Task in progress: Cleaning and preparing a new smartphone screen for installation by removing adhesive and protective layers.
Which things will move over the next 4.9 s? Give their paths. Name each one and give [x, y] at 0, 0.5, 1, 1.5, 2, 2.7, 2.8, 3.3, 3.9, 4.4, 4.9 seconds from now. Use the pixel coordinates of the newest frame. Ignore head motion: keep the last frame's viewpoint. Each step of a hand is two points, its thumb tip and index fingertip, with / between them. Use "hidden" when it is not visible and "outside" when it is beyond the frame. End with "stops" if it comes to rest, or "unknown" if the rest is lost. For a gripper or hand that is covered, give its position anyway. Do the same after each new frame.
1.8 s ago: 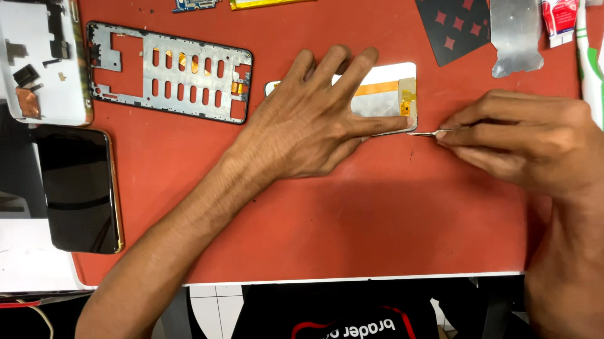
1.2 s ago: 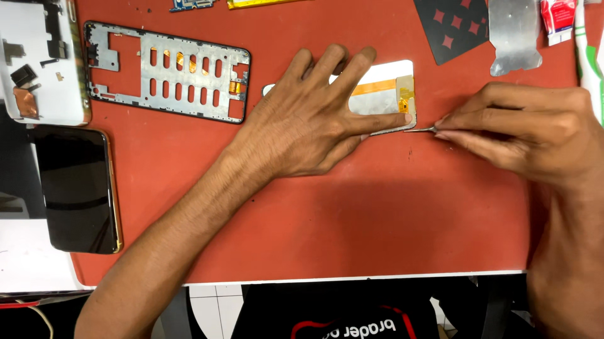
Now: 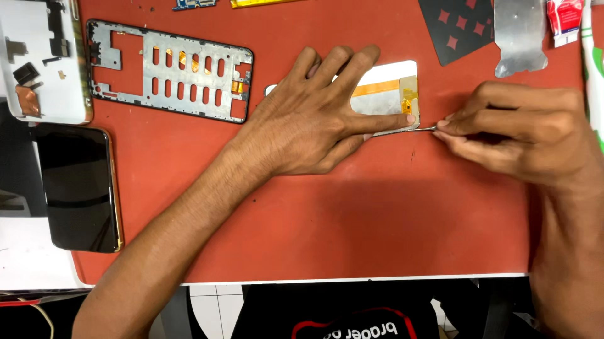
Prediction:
metal tweezers: [485, 127] [487, 126] [477, 127] [490, 125] [483, 128] [469, 135] [469, 131] [468, 126] [471, 127] [464, 127] [476, 124]
right hand: [438, 129]/[449, 124] [437, 132]/[449, 129] [433, 129]/[446, 128] [443, 134]/[448, 124] [435, 131]/[442, 127] [422, 137]/[436, 140] [425, 136]/[428, 134] [442, 118]/[422, 137] [436, 117]/[424, 132] [427, 122]/[418, 137] [444, 116]/[429, 134]

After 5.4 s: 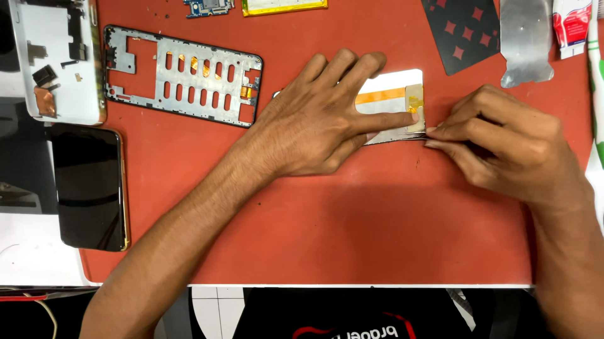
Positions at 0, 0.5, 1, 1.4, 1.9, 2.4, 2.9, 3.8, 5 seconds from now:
metal tweezers: [479, 132] [473, 137] [465, 137] [480, 132] [471, 138] [472, 133] [463, 137] [461, 136] [459, 141]
left hand: [370, 125]/[413, 118] [369, 126]/[414, 115] [377, 125]/[414, 119] [376, 125]/[410, 119] [374, 125]/[411, 119] [375, 126]/[408, 120] [378, 127]/[407, 125] [377, 121]/[404, 118] [376, 120]/[396, 116]
right hand: [427, 136]/[435, 133] [422, 140]/[425, 144] [426, 131]/[421, 146] [430, 131]/[436, 145] [438, 133]/[425, 143] [430, 136]/[416, 145] [415, 135]/[405, 145] [420, 131]/[407, 144] [409, 137]/[402, 148]

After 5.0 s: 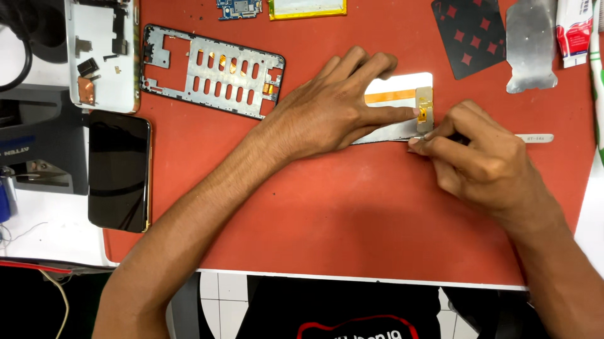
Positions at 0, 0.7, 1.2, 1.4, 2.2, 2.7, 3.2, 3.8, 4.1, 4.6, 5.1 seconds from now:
smartphone screen with silver back and orange flex cable: [361, 112] [362, 112] [362, 112] [363, 111] [364, 111] [364, 108] [364, 113] [385, 119] [379, 112] [371, 95] [370, 93]
metal tweezers: [469, 139] [455, 140] [501, 126] [498, 127] [487, 145] [527, 137] [539, 109] [533, 99] [518, 109] [493, 143] [486, 145]
left hand: [390, 118]/[410, 115] [392, 117]/[415, 114] [386, 113]/[408, 116] [391, 112]/[410, 112] [383, 131]/[399, 75] [410, 135]/[402, 77] [382, 146]/[397, 81] [361, 164]/[431, 119] [404, 186]/[434, 125] [362, 169]/[421, 134] [388, 161]/[417, 134]
right hand: [421, 135]/[414, 145] [416, 136]/[403, 143] [459, 124]/[445, 133] [446, 125]/[450, 122] [403, 165]/[400, 135] [455, 118]/[472, 125] [495, 87]/[485, 65] [502, 88]/[484, 68] [482, 103]/[483, 90] [443, 152]/[449, 145] [438, 154]/[443, 151]

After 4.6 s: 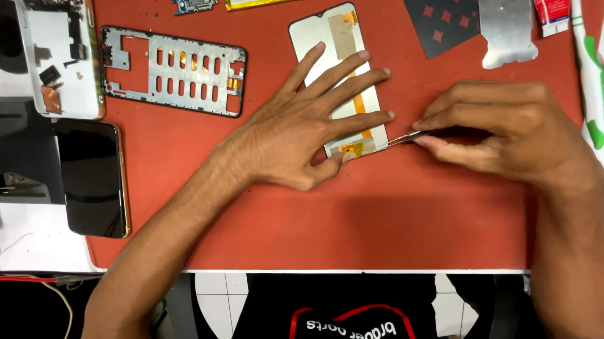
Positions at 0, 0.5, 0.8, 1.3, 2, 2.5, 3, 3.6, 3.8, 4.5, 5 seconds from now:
metal tweezers: [467, 125] [461, 127] [462, 123] [463, 123] [458, 127] [455, 130] [460, 144] [455, 123] [454, 125] [459, 152] [456, 163]
left hand: [336, 161]/[393, 120] [362, 151]/[390, 121] [356, 150]/[384, 122] [370, 150]/[405, 126] [372, 150]/[404, 129] [374, 149]/[405, 129] [372, 151]/[402, 128] [368, 150]/[401, 124] stops
right hand: [418, 137]/[423, 130] [414, 140]/[418, 136] [417, 141]/[425, 138] [425, 140]/[426, 137] [415, 143]/[417, 144] [415, 141]/[410, 138] [412, 152]/[431, 155] [412, 143]/[418, 136] [411, 143]/[419, 138] [411, 152]/[438, 163] [409, 181]/[428, 181]

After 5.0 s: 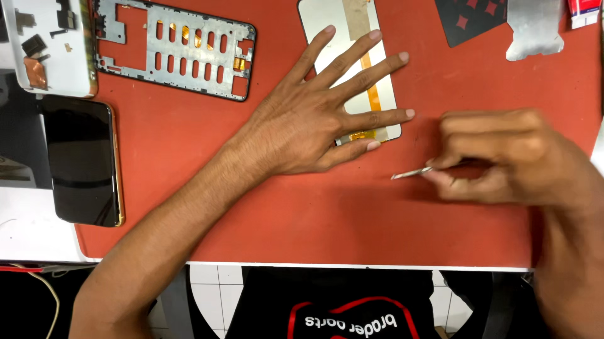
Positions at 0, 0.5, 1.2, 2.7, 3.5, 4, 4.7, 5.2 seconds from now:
smartphone screen with silver back and orange flex cable: [350, 66] [351, 67] [352, 68] [363, 66] [364, 67] [366, 69] stops
metal tweezers: [475, 158] [487, 132] [487, 128] [449, 95] [444, 87] [433, 89] [425, 93] [428, 93]
left hand: [383, 143]/[417, 115] [390, 131]/[397, 116] [362, 109]/[354, 116] [325, 141]/[371, 135] [327, 137]/[371, 140] [325, 135]/[373, 141] [314, 130]/[371, 143] [321, 132]/[371, 142]
right hand: [423, 176]/[443, 176] [435, 144]/[446, 129] [444, 134]/[446, 122] [421, 99]/[407, 129] [420, 98]/[404, 119] [405, 112]/[398, 126] [399, 117]/[391, 134] [414, 111]/[393, 130]

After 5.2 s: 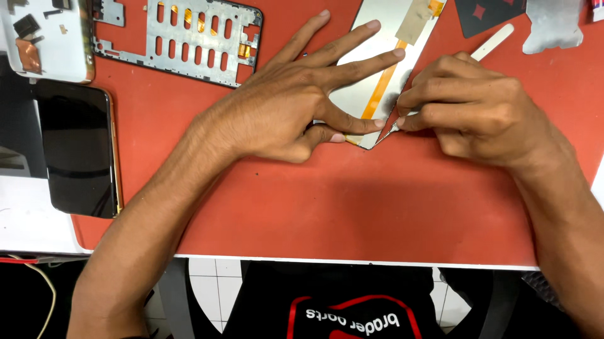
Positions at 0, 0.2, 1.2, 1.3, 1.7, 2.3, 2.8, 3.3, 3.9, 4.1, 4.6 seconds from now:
metal tweezers: [444, 86] [444, 88] [464, 108] [468, 109] [471, 114] [479, 108] [465, 116] [473, 117] [467, 122] stops
left hand: [330, 124]/[382, 135] [327, 127]/[384, 137] [363, 136]/[389, 124] [364, 137]/[393, 124] [367, 140]/[401, 126] [366, 138]/[396, 123] [367, 140]/[384, 125] [369, 136]/[391, 126] [368, 136]/[391, 126] [367, 133]/[394, 122] [370, 135]/[404, 121]
right hand: [428, 104]/[405, 124] [416, 114]/[407, 127] [426, 126]/[416, 129] [431, 137]/[415, 132] [423, 133]/[414, 132] [426, 122]/[429, 122] [415, 127]/[418, 130] [416, 129]/[420, 132] [411, 138]/[420, 133] stops

